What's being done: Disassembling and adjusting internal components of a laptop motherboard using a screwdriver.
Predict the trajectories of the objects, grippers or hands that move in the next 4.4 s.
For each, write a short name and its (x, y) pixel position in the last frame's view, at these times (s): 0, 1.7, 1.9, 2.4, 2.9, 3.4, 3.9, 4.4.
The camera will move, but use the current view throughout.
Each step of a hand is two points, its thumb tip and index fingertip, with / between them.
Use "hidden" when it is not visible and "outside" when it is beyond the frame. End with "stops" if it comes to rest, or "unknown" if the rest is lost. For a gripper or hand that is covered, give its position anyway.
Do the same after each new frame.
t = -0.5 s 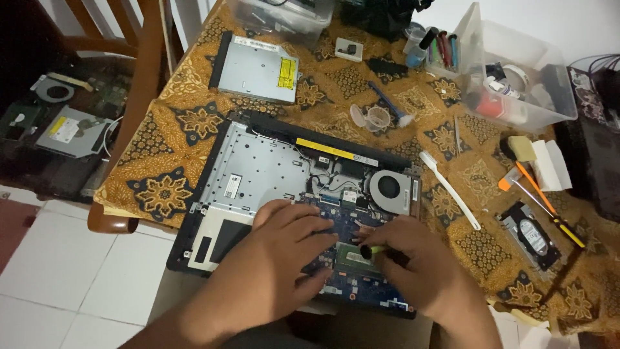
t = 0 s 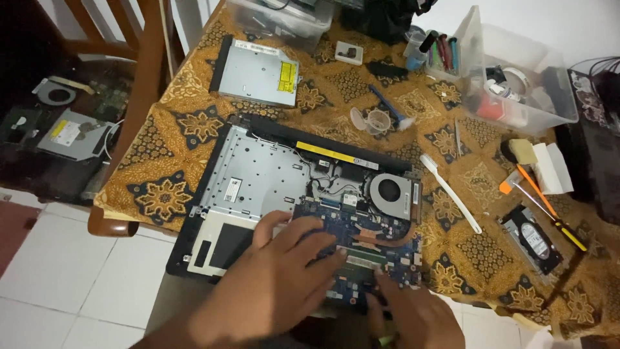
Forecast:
green screwdriver with black cap: hidden (496, 296) (462, 269) (468, 262) (457, 287) (466, 284) (461, 285) (455, 231)
left hand: (332, 283)/(342, 257) (368, 313)/(374, 265) (377, 322)/(380, 270) stops
right hand: (373, 297)/(374, 277) (492, 291)/(474, 286) (459, 267)/(461, 269) (469, 259)/(470, 258) (452, 281)/(452, 283) (471, 278)/(470, 277) (467, 278)/(466, 277) (445, 241)/(450, 231)

